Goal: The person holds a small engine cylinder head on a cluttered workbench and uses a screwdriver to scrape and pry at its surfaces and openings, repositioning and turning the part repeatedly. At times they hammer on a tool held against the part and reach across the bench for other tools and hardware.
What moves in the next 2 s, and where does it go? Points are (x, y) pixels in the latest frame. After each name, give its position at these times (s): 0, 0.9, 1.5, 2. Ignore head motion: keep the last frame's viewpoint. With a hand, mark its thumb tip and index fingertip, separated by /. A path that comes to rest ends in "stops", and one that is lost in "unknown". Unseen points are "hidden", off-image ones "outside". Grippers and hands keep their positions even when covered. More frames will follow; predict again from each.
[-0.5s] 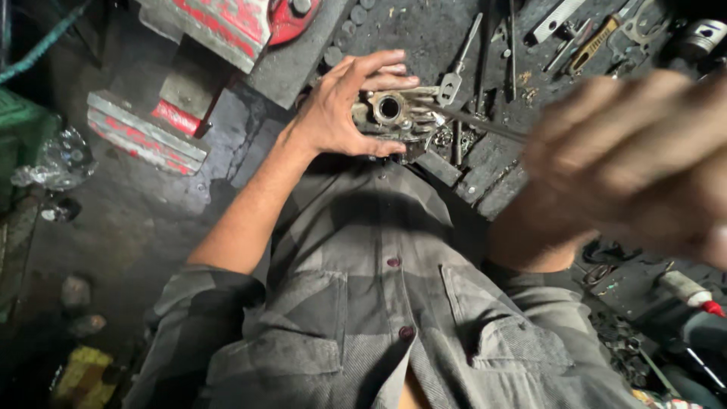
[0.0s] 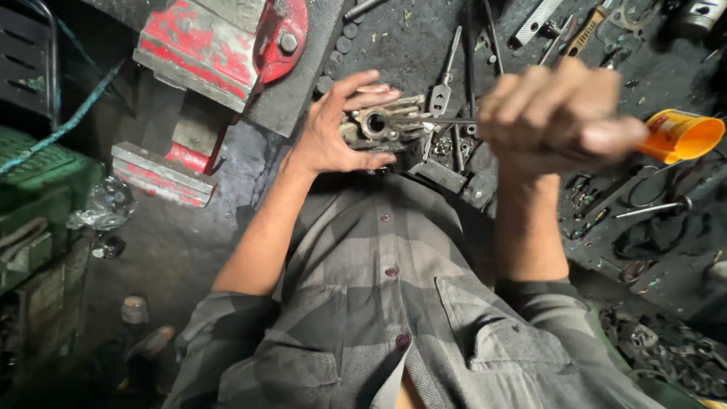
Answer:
small finned engine cylinder head: (384, 125) (382, 116) (386, 114) (387, 104)
long screwdriver: (488, 123) (468, 120) (504, 127) (459, 149)
left hand: (392, 163)/(374, 76) (391, 148)/(370, 62) (392, 146)/(374, 62) (395, 138)/(376, 50)
right hand: (609, 148)/(576, 148) (629, 133)/(594, 128) (624, 172)/(603, 159) (556, 200)/(539, 183)

